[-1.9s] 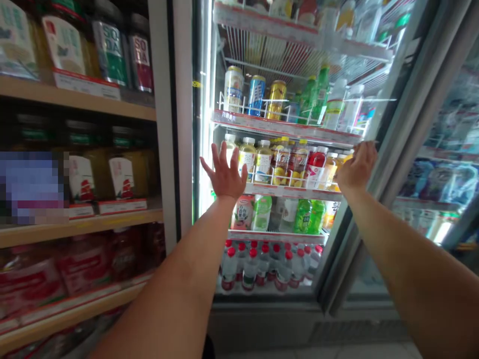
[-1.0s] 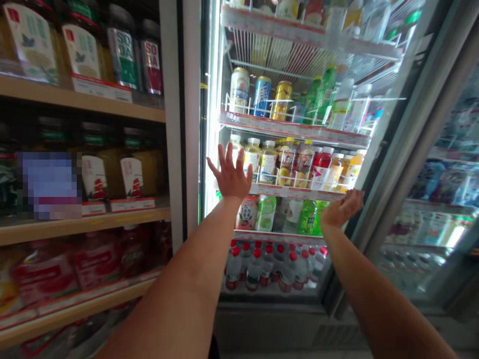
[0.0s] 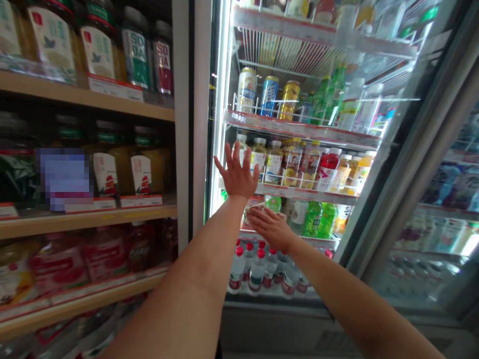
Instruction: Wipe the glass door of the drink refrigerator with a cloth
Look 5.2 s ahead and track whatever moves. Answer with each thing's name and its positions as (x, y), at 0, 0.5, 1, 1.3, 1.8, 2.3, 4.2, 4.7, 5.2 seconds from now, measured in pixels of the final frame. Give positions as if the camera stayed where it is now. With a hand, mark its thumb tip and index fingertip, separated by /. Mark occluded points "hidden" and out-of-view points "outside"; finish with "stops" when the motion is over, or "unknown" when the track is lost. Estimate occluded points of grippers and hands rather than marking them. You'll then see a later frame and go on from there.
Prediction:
small beige and brown cloth: (260, 213) (250, 219) (306, 152) (280, 167) (335, 118) hidden (297, 129) (331, 130) (364, 131)
right hand: (259, 229)/(246, 222) (238, 233)/(231, 233) (298, 170)/(291, 151) (276, 183)/(263, 169) (319, 139)/(314, 119) unknown

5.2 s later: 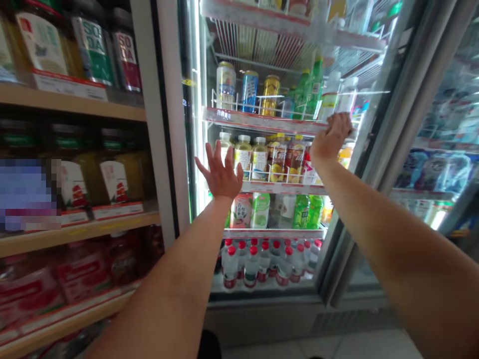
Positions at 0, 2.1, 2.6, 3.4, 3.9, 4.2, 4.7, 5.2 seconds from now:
small beige and brown cloth: (341, 124) (344, 180) (267, 189) (284, 139) (264, 158) (304, 145) (272, 148) (336, 119)
right hand: (327, 134)/(330, 114) (331, 184)/(341, 169) (267, 203)/(250, 191) (277, 158)/(269, 137) (265, 174)/(249, 162) (296, 157)/(293, 137) (267, 168)/(256, 150) (325, 133)/(326, 112)

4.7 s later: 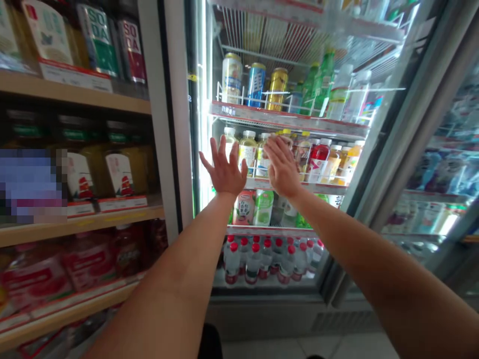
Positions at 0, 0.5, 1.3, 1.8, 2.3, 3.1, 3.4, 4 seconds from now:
small beige and brown cloth: (278, 144) (347, 115) (267, 168) (272, 181) (277, 173) (278, 160) (266, 177) (256, 163)
left hand: (244, 161)/(237, 144) (244, 161)/(237, 144) (245, 161)/(237, 144) (244, 161)/(237, 144) (245, 161)/(237, 144) (243, 161)/(236, 144) (243, 162)/(236, 145) (255, 171)/(256, 153)
right hand: (273, 165)/(262, 145) (335, 129)/(337, 107) (265, 185)/(250, 172) (269, 196)/(255, 183) (273, 188)/(261, 172) (272, 178)/(262, 158) (264, 193)/(251, 177) (255, 172)/(258, 147)

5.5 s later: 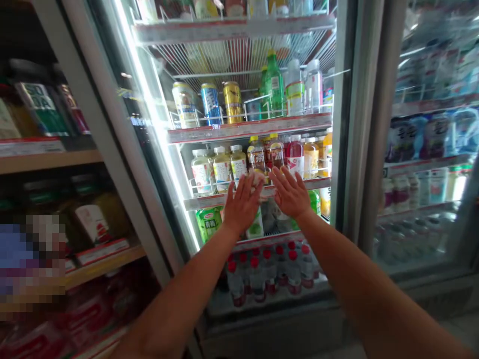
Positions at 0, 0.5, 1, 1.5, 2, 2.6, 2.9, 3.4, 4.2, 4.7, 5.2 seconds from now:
small beige and brown cloth: (253, 182) (220, 161) (182, 166) (165, 162) (161, 162) (196, 179) (164, 156) (181, 204) (241, 195) (249, 207) (226, 206)
left hand: (258, 199)/(263, 181) (221, 179)/(231, 161) (195, 187)/(194, 168) (185, 182)/(177, 162) (183, 184)/(177, 164) (196, 194)/(206, 182) (176, 177)/(177, 160) (191, 219)/(193, 203) (242, 210)/(250, 193) (245, 217)/(262, 208) (226, 221)/(240, 210)

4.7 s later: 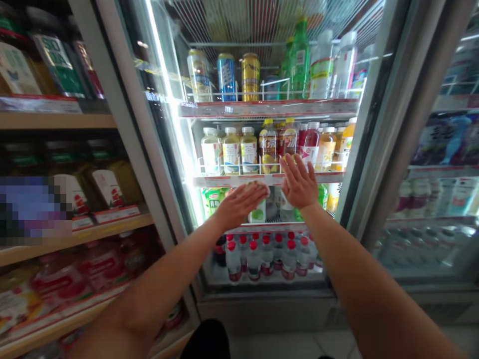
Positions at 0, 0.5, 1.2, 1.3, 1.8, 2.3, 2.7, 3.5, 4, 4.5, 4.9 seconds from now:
small beige and brown cloth: (254, 190) (232, 187) (218, 184) (230, 194) (224, 171) (222, 166) (216, 175) (206, 137) (238, 142) (224, 155) (259, 85)
left hand: (250, 200)/(268, 193) (230, 201)/(246, 193) (223, 198)/(232, 185) (229, 205)/(243, 197) (236, 197)/(244, 184) (233, 188)/(236, 172) (222, 194)/(228, 179) (220, 170)/(202, 142) (225, 131)/(225, 108) (202, 124)/(200, 97) (206, 127)/(203, 101)
right hand: (284, 179)/(280, 159) (285, 179)/(280, 160) (284, 178)/(279, 159) (285, 178)/(279, 159) (286, 178)/(280, 159) (286, 178)/(280, 158) (284, 179)/(280, 159) (218, 158)/(205, 142) (237, 158)/(225, 146) (239, 166)/(222, 161) (254, 129)/(249, 95)

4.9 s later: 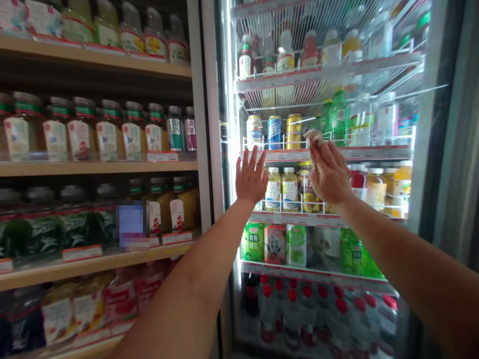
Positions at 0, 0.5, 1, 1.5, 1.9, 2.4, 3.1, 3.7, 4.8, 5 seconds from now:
small beige and brown cloth: (314, 141) (325, 144) (304, 156) (324, 138) (376, 125) (299, 165) (365, 133) (342, 144) (326, 158) (288, 182)
right hand: (307, 173)/(306, 149) (323, 161)/(322, 136) (309, 169)/(297, 150) (320, 158)/(314, 134) (363, 142)/(373, 119) (303, 184)/(294, 161) (350, 152)/(361, 130) (337, 166)/(333, 143) (324, 179)/(319, 158) (303, 200)/(285, 184)

